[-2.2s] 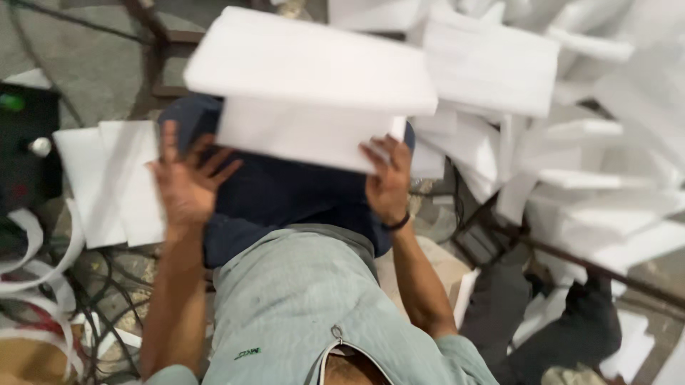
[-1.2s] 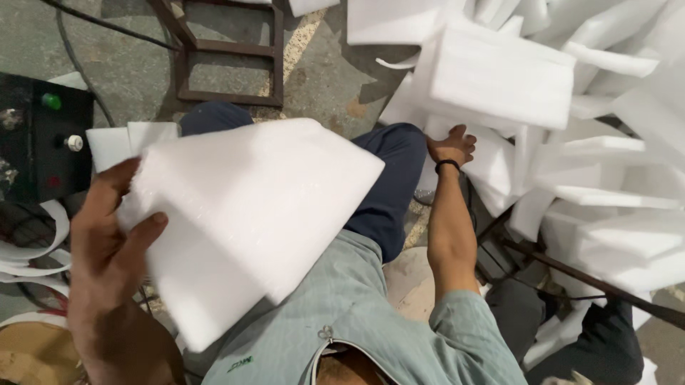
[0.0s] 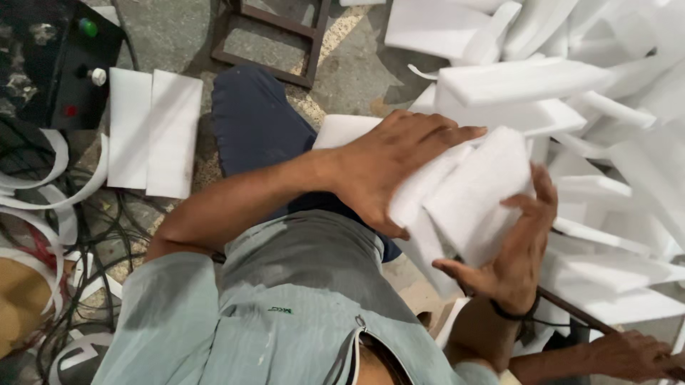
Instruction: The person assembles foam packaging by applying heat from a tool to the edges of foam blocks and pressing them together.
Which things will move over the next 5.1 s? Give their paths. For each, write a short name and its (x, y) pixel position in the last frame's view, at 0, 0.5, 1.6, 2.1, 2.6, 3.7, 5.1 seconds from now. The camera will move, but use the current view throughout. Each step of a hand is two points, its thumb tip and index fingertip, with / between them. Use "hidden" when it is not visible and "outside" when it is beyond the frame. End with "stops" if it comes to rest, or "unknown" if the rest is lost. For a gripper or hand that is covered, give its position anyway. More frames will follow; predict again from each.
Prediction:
U-shaped white foam channel: (396, 182) (358, 157) (419, 147) (385, 193) (387, 196) (431, 150) (443, 115)
small white foam end piece: (476, 198) (444, 197) (428, 50) hidden hidden (373, 106) hidden
left hand: (403, 237)/(471, 135) (414, 245)/(468, 124) (378, 98)/(384, 48) (359, 176)/(367, 90) (353, 176)/(350, 108) (310, 59)/(390, 33) (413, 76)/(403, 19)
right hand: (434, 253)/(526, 180) (414, 243)/(463, 139) (486, 129)/(467, 115) (409, 137)/(406, 142) (390, 137)/(395, 138) (435, 66)/(429, 96) (473, 51)/(483, 76)

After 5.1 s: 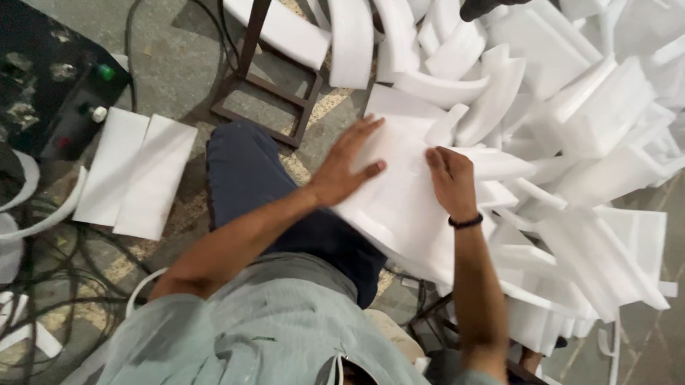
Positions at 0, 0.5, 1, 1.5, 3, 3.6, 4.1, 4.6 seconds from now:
U-shaped white foam channel: (407, 198) (453, 225) (306, 233) (273, 266) (266, 236) (327, 137) (322, 131) (395, 145)
small white foam end piece: hidden (375, 180) (435, 233) (389, 284) (386, 241) (439, 119) (434, 127) (477, 109)
left hand: (386, 166)/(378, 121) (353, 173)/(381, 129) (344, 217)/(315, 187) (349, 265)/(378, 215) (346, 230)/(365, 192) (399, 100)/(408, 81) (406, 99)/(413, 67) (397, 131)/(410, 78)
right hand: (431, 151)/(438, 170) (472, 187)/(454, 156) (500, 216)/(446, 174) (389, 272)/(393, 220) (399, 204)/(382, 181) (471, 65)/(429, 54) (451, 69)/(426, 56) (511, 174)/(531, 112)

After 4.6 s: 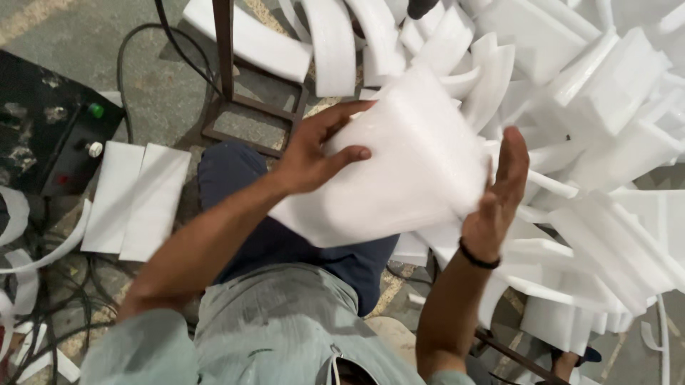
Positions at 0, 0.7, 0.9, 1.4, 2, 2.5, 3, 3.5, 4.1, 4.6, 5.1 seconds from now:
U-shaped white foam channel: (369, 176) (380, 228) (393, 245) (361, 266) (385, 228) (374, 212) (383, 210) (396, 220) (394, 211) (372, 274) (380, 268)
small white foam end piece: (444, 134) (405, 152) (383, 183) (366, 238) (361, 222) (366, 237) (367, 240) (359, 242) (362, 247) (337, 273) (336, 273)
left hand: (369, 163)/(375, 111) (339, 187)/(329, 158) (340, 215)/(321, 136) (341, 274)/(355, 178) (346, 237)/(348, 164) (342, 239)/(372, 213) (359, 225)/(354, 212) (345, 218)/(340, 206) (346, 221)/(339, 221) (324, 233)/(323, 225) (320, 234)/(322, 222)
right hand: (483, 197)/(501, 129) (396, 248)/(465, 172) (408, 261)/(452, 176) (361, 283)/(384, 202) (354, 259)/(390, 196) (343, 255)/(389, 214) (335, 259)/(385, 218) (336, 258)/(372, 219) (337, 260)/(376, 227) (337, 307)/(357, 228) (347, 307)/(345, 225)

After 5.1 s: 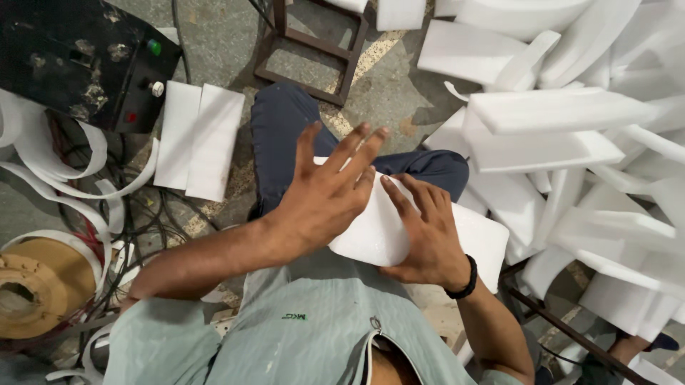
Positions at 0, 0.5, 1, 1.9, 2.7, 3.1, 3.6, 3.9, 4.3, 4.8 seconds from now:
U-shaped white foam channel: (423, 230) (418, 229) (413, 224) (398, 218) (456, 187) (515, 119) (569, 50) (551, 85) (456, 176) (438, 172)
small white foam end piece: (372, 230) (361, 229) (354, 232) (386, 223) (421, 175) (482, 83) outside (480, 49) (444, 125) (358, 117)
left hand: (357, 186)/(361, 173) (334, 185)/(330, 190) (335, 215)/(323, 216) (298, 221)/(305, 170) (392, 173)/(407, 99) (444, 62)/outside outside (467, 72)/outside (422, 160)/(441, 67) (399, 116)/(400, 62)
right hand: (381, 265)/(387, 178) (372, 265)/(370, 183) (365, 265)/(365, 193) (383, 262)/(416, 180) (415, 214)/(457, 138) (458, 135)/(522, 37) (517, 58)/outside (473, 109)/outside (453, 173)/(477, 80) (539, 170)/(574, 144)

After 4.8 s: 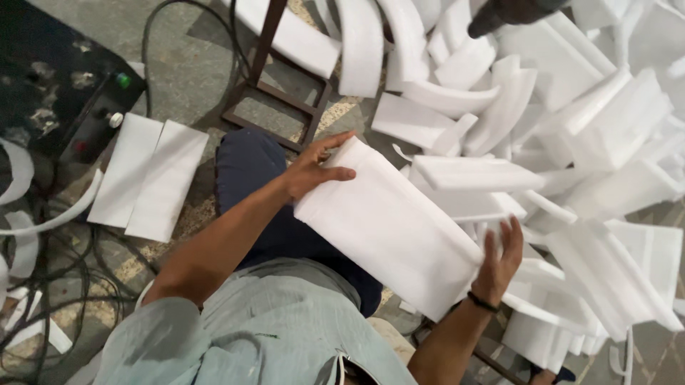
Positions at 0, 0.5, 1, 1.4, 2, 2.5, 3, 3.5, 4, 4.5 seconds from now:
U-shaped white foam channel: (387, 227) (414, 224) (451, 173) (452, 166) (389, 271) (383, 262) (377, 246) (387, 222) (393, 240) (388, 241)
small white foam end piece: (319, 173) (359, 168) (402, 94) (401, 86) (303, 253) (301, 248) (333, 199) (337, 170) (345, 198) (339, 198)
left hand: (356, 175)/(357, 131) (391, 136)/(394, 122) (395, 22)/(429, 58) (425, 36)/(437, 55) (377, 195)/(344, 196) (367, 165)/(346, 183) (299, 246)/(336, 177) (331, 199)/(319, 180) (346, 213)/(337, 174) (337, 225)/(350, 173)
right hand: (468, 229)/(492, 209) (497, 250)/(494, 237) (529, 189)/(526, 184) (536, 181)/(536, 181) (463, 253)/(457, 242) (453, 249)/(450, 242) (453, 249)/(429, 246) (525, 302)/(530, 276) (396, 225)/(405, 205) (394, 225)/(399, 208)

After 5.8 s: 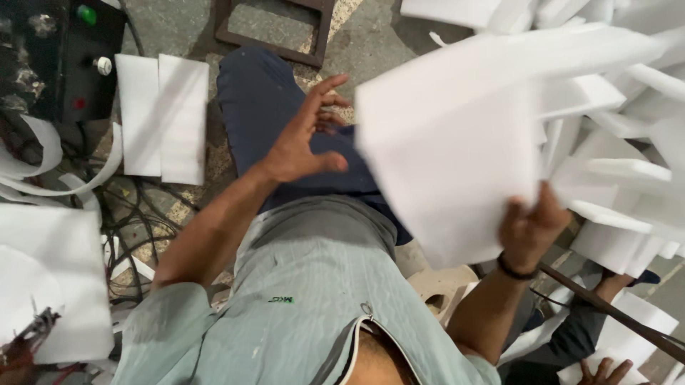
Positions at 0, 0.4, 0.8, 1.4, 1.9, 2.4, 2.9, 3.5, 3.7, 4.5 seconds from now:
U-shaped white foam channel: (460, 150) (538, 98) (364, 140) (333, 148) (308, 143) (309, 122) (334, 50) (345, 13) (329, 60) (351, 65)
small white foam end piece: (375, 123) (659, 30) (490, 153) (449, 165) (426, 155) (433, 114) (483, 10) outside (461, 36) hidden
left hand: (343, 156)/(340, 84) (430, 219)/(410, 90) (326, 201)/(363, 122) (297, 203)/(335, 143) (352, 217)/(402, 155) (342, 179)/(404, 116) (373, 91)/(441, 4) (397, 58)/outside (386, 108)/(437, 45) (330, 129)/(339, 29)
right hand: (522, 195)/(531, 186) (527, 175)/(522, 129) (522, 176)/(505, 119) (439, 184)/(440, 110) (423, 149)/(415, 113) (431, 104)/(417, 77) outside outside outside (490, 174)/(493, 166)

